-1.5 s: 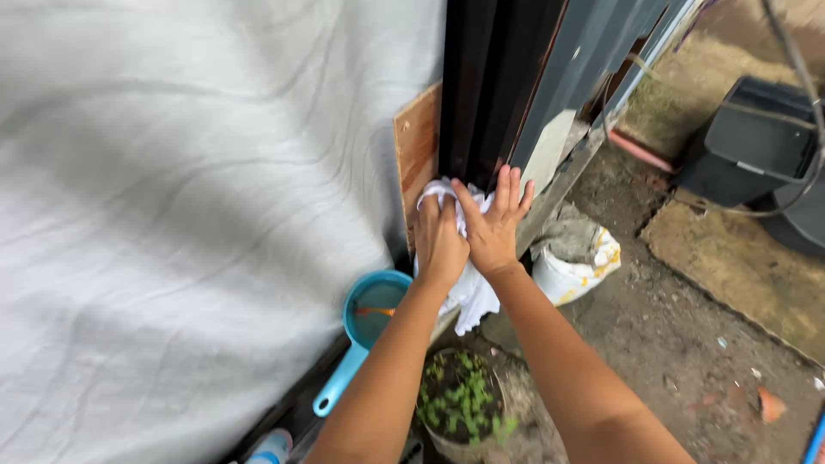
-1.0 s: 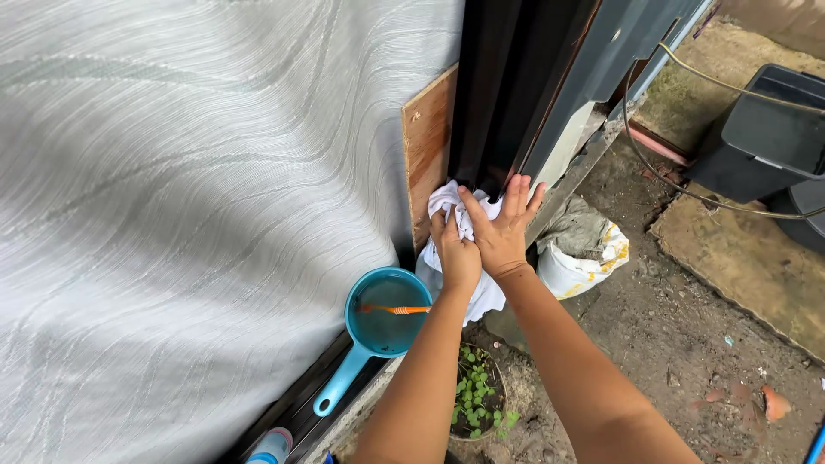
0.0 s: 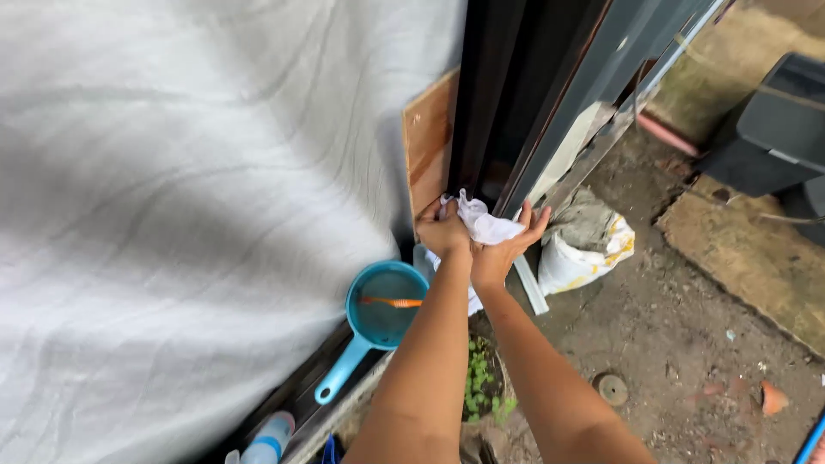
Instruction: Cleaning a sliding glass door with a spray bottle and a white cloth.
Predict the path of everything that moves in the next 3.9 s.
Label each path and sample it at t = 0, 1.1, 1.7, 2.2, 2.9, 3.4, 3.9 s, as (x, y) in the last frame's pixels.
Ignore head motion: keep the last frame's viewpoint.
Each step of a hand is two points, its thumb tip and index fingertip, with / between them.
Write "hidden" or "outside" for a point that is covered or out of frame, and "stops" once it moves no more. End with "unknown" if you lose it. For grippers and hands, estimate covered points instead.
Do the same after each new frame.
white cloth: (474, 229) (458, 259) (505, 278) (612, 356) outside outside outside
left hand: (449, 202)/(441, 201) (437, 235)/(431, 237) (485, 258)/(474, 261) (586, 270)/(635, 265) outside unknown
right hand: (472, 219)/(533, 203) (459, 244)/(510, 233) (538, 287)/(541, 282) (669, 398)/(643, 377) (795, 458)/(694, 405) outside outside/(777, 413)

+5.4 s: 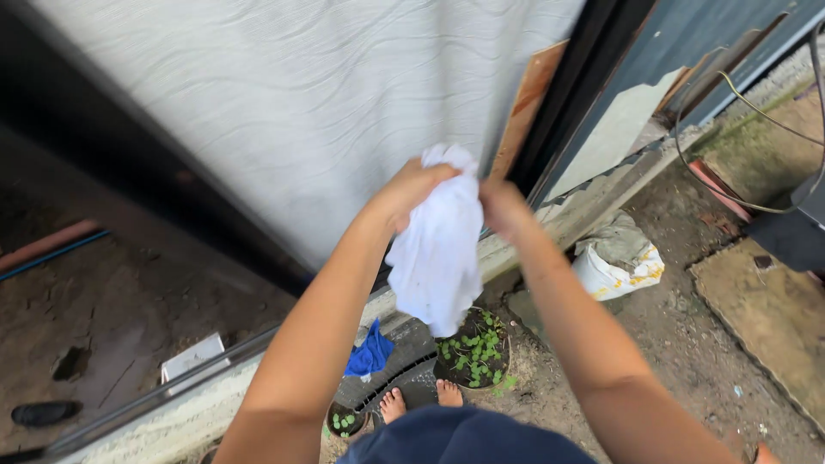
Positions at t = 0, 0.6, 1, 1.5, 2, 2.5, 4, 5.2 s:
white cloth: (438, 242) (462, 253) (512, 253) (648, 238) (679, 208) (687, 188) (706, 231) (255, 221)
blue water dipper with orange toothbrush: hidden (501, 191) (543, 233) (682, 243) (735, 177) (762, 112) outside outside
left hand: (459, 173)/(467, 175) (461, 203)/(481, 215) (533, 199)/(538, 208) (639, 167)/(661, 160) (726, 161)/(740, 165) (730, 158)/(732, 160) (706, 181)/(721, 107) (216, 151)/(165, 92)
right hand: (473, 181)/(462, 184) (473, 220)/(467, 227) (512, 249)/(521, 256) (650, 261)/(653, 264) (701, 194)/(702, 199) (734, 135)/(726, 136) (723, 160)/(701, 141) (401, 233)/(396, 224)

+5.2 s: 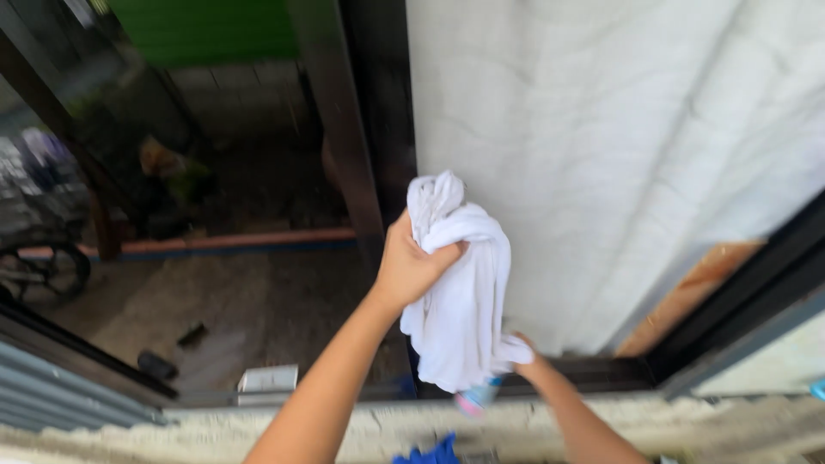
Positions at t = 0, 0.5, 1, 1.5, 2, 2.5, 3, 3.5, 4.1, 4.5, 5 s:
white cloth: (460, 286) (452, 322) (412, 275) (500, 264) (489, 315) (451, 255) (424, 217) (423, 192) (361, 158) (395, 270) (433, 367)
clear spray bottle with blue and pink label: (485, 387) (686, 277) (464, 245) (624, 206) (526, 175) (511, 38) outside outside outside (444, 194) (455, 318)
left hand: (460, 237)/(449, 198) (464, 244)/(470, 203) (427, 176)/(403, 138) (494, 154)/(484, 131) (529, 235)/(487, 174) (456, 96)/(431, 28) outside outside outside (351, 50)/outside (420, 286)/(382, 254)
right hand: (493, 336)/(489, 326) (593, 245)/(629, 260) (418, 120)/(418, 127) (555, 96)/(571, 133) outside outside unknown

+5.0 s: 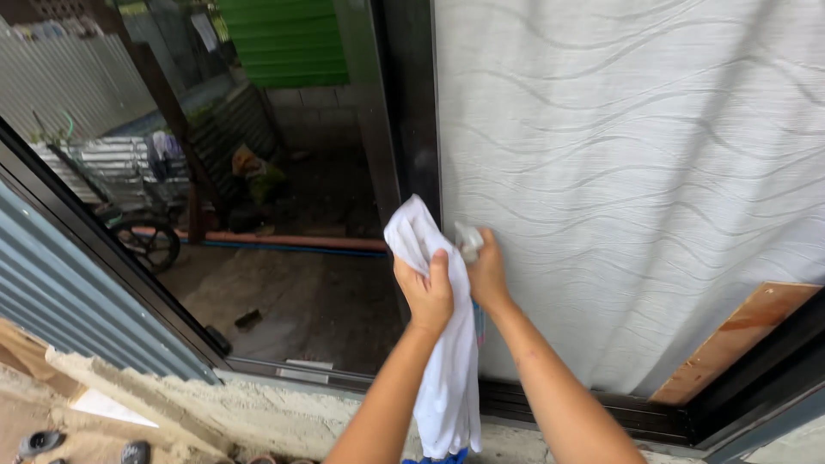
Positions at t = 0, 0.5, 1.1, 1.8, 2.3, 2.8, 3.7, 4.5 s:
white cloth: (441, 329) (447, 380) (437, 370) (444, 361) (467, 365) (492, 254) (394, 94) outside
clear spray bottle with blue and pink label: (476, 303) (479, 359) (501, 374) (525, 336) (522, 338) hidden hidden hidden
left hand: (441, 248)/(412, 217) (435, 321)/(440, 312) (431, 343)/(433, 338) (450, 330)/(451, 326) (481, 302)/(475, 315) (481, 108)/(457, 124) outside outside
right hand: (451, 247)/(463, 237) (453, 323)/(454, 311) (496, 329)/(504, 315) (529, 326)/(536, 318) (529, 312)/(542, 307) (527, 226)/(517, 209) outside outside

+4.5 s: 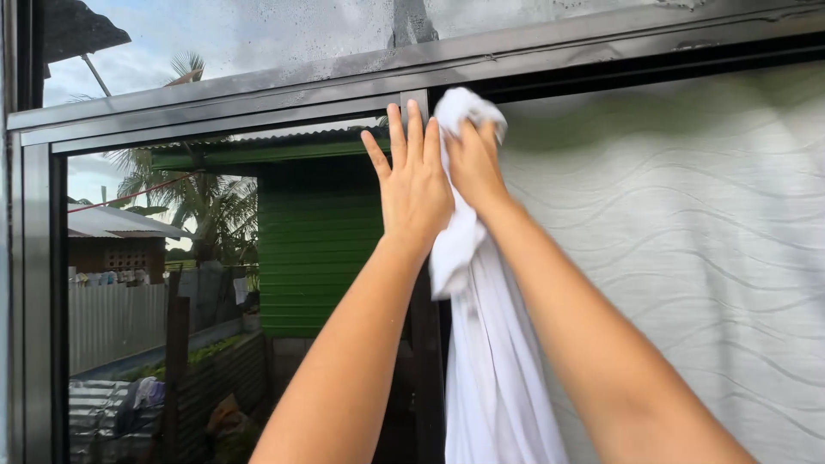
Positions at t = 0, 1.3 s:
white cloth: (483, 296) (480, 329)
left hand: (433, 169)/(427, 121) (432, 186)/(429, 140)
right hand: (450, 144)/(456, 137) (461, 212)/(460, 192)

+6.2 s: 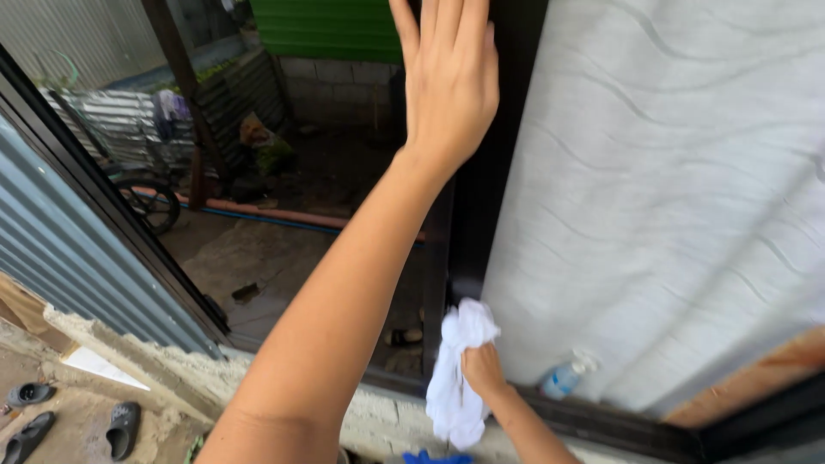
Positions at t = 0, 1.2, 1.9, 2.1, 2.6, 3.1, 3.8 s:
white cloth: (459, 371) (489, 323) (541, 220) (541, 104) (507, 167) outside (531, 152)
right hand: (464, 334)/(466, 307) (559, 320)/(541, 301) (593, 90)/(625, 45) outside (498, 163)/(500, 117) outside outside

